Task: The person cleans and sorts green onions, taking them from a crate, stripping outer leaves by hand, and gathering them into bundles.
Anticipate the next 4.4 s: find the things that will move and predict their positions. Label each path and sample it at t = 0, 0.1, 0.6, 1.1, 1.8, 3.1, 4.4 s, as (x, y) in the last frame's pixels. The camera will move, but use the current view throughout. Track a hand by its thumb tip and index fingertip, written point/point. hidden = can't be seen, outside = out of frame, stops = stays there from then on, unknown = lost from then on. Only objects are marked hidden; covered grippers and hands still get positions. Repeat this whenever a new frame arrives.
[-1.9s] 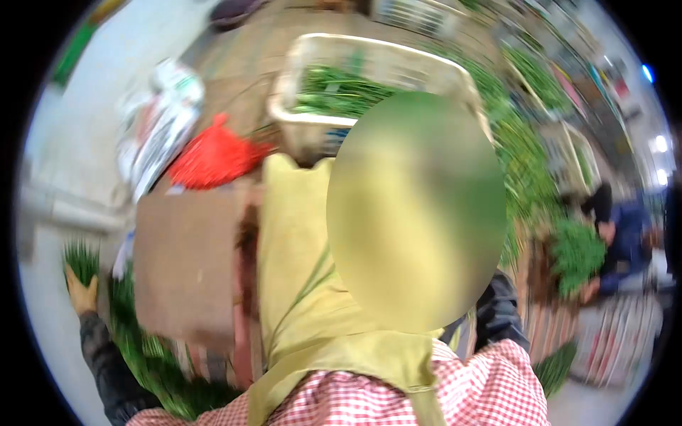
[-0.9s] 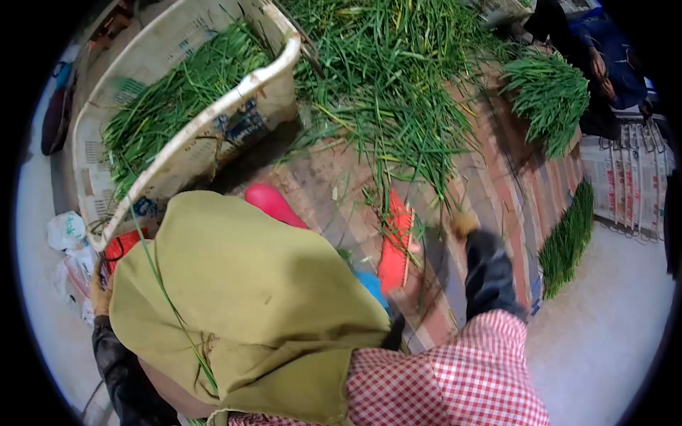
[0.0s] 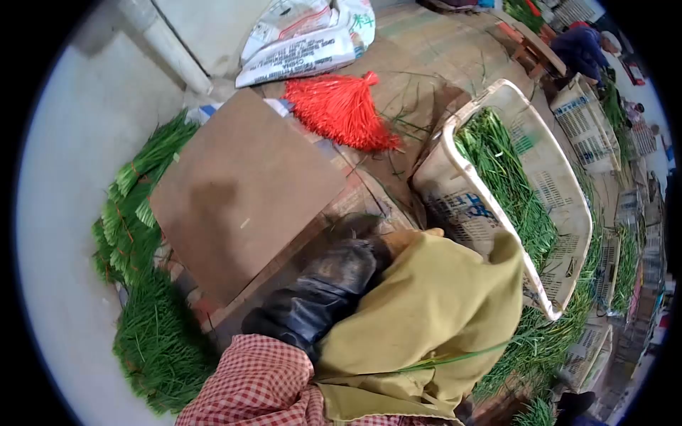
red hand brush: (459, 397) (460, 396) (466, 392) (463, 376) (479, 366) (500, 377) (464, 404)
left hand: (430, 234)/(448, 244) (434, 233)/(452, 248) (414, 200)/(413, 201) (533, 304)/(537, 289) (536, 305)/(539, 291) (582, 284)/(584, 266) (325, 87)/(327, 85)
right hand: (442, 339)/(440, 345) (444, 332)/(442, 338) (446, 397)/(443, 398) (442, 375)/(439, 373) (455, 382)/(459, 382) (470, 373)/(467, 377) (553, 291)/(557, 283)

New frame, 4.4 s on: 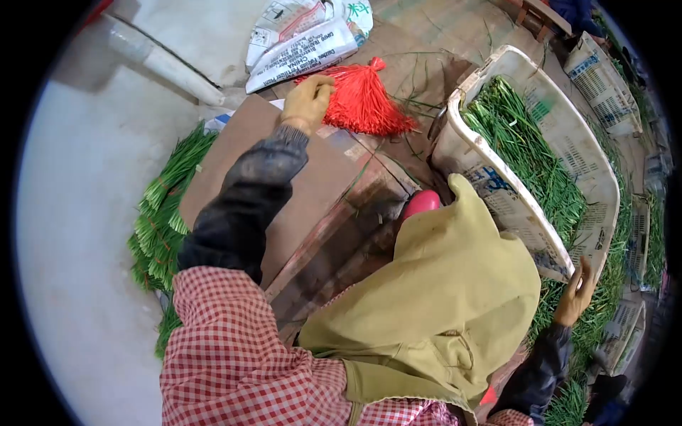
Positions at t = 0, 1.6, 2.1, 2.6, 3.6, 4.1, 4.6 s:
single red tie string: hidden hidden (357, 118) (336, 106) (235, 227) stops
left hand: (328, 85)/(331, 83) (360, 112)/(361, 121) (362, 105)/(362, 106) (345, 113)/(341, 114) (278, 128)/(288, 111) (512, 127)/(516, 110) (499, 138)/(488, 127)
right hand: (579, 268)/(582, 259) (557, 213)/(550, 215) (558, 213)/(551, 216) (558, 214)/(552, 215) (552, 210)/(552, 208) (516, 152)/(517, 131) (544, 142)/(553, 125)

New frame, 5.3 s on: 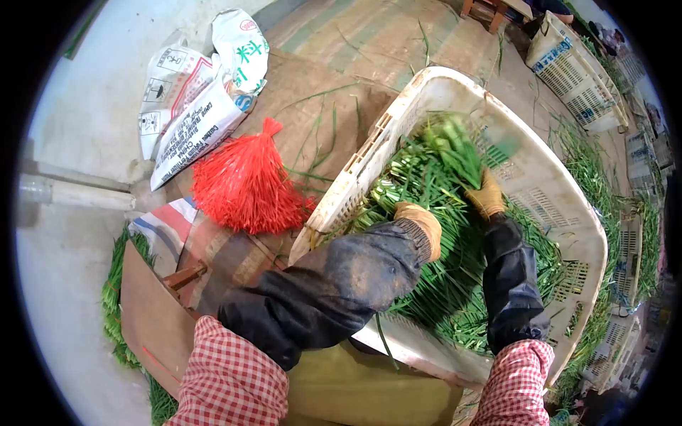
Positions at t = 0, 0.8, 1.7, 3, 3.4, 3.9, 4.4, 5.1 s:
loose bunch of green onions: (456, 170) (477, 176) (483, 191) outside (505, 409) (500, 394) (507, 404) (504, 422)
left hand: (435, 247)/(414, 236) (445, 228)/(432, 218) (439, 169)/(431, 152) unknown
right hand: (465, 188)/(479, 165) (480, 201)/(482, 190) (485, 210)/(491, 196) unknown

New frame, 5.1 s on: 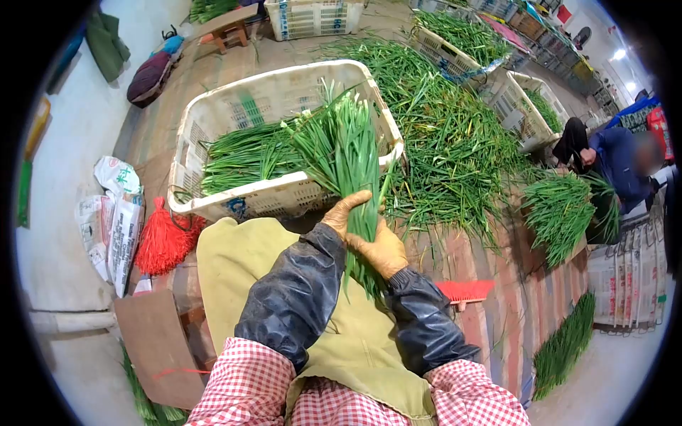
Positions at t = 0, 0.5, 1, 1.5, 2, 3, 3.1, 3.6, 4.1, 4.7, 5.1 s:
loose bunch of green onions: (350, 181) (353, 188) (346, 174) (398, 178) (432, 259) (484, 188) (484, 176) (396, 239) (402, 251) (271, 310) (262, 328)
left hand: (368, 193)/(376, 191) (359, 193)/(369, 192) (364, 198)/(373, 199) (434, 209)/(443, 209) (398, 317)/(392, 301) (446, 297)/(442, 309) (463, 277)/(463, 295) (410, 255)/(404, 267) (402, 266)/(405, 276) (220, 382)/(216, 383) (221, 387)/(218, 380)
right hand: (350, 236)/(374, 217) (450, 259)/(458, 255) (346, 242)/(346, 234) (453, 257)/(452, 245) (475, 251)/(481, 237) (524, 192)/(526, 185) (520, 196)/(522, 188) (401, 281)/(407, 265) (432, 254)/(406, 243) (408, 236)/(415, 222) (275, 284)/(260, 251)

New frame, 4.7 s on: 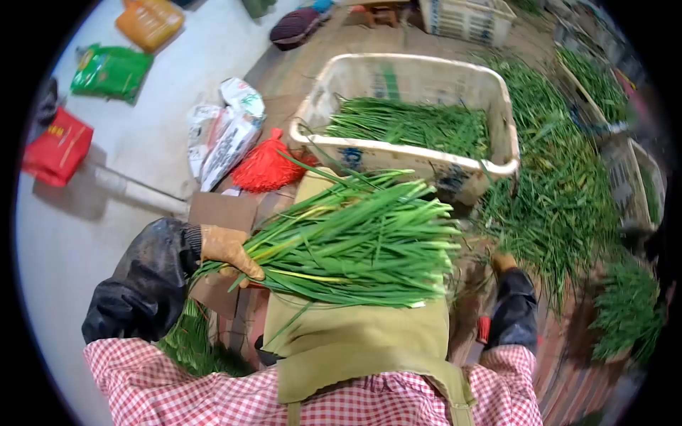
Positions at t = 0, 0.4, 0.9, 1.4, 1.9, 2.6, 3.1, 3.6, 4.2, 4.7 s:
loose bunch of green onions: (346, 243) (330, 253) (365, 247) (374, 206) (344, 223) (358, 230) (363, 226) (364, 230) (355, 233) (373, 232)
left hand: (263, 279)/(257, 281) (260, 286)/(260, 281) (269, 282)/(292, 267) (275, 246)/(303, 238) (277, 257)/(304, 244) (267, 266)/(276, 269) (262, 269)/(273, 269) (263, 269)/(269, 272) (264, 264)/(269, 272) (276, 263)/(285, 258)
right hand: (490, 257)/(501, 248) (367, 213)/(367, 181) (568, 154)/(567, 147) (493, 174)/(477, 179) (448, 217)/(452, 191) (567, 222)/(575, 227) (443, 192)/(446, 188) (545, 247)/(555, 250) (506, 197)/(488, 201) (525, 229)/(515, 233)

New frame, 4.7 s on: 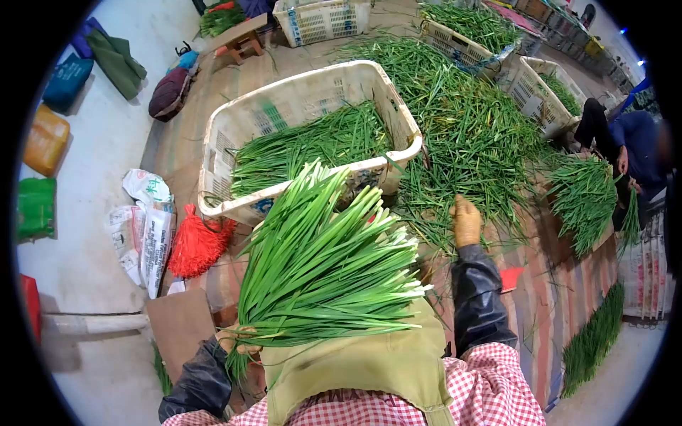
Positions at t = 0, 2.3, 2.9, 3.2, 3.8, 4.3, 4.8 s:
loose bunch of green onions: (320, 266) (313, 275) (310, 281) (309, 279) (293, 293) (294, 311) (319, 280)
left hand: (252, 338)/(257, 328) (246, 354)/(252, 348) (238, 356)/(250, 350) (232, 346)/(250, 345) (228, 348)/(242, 351) (239, 338)/(252, 343) (239, 337)/(254, 341)
right hand: (455, 195)/(447, 203) (487, 215)/(494, 217) (410, 241)/(411, 243) (451, 221)/(456, 217) (458, 276)/(461, 276) (452, 218)/(449, 213) (482, 245)/(480, 244)

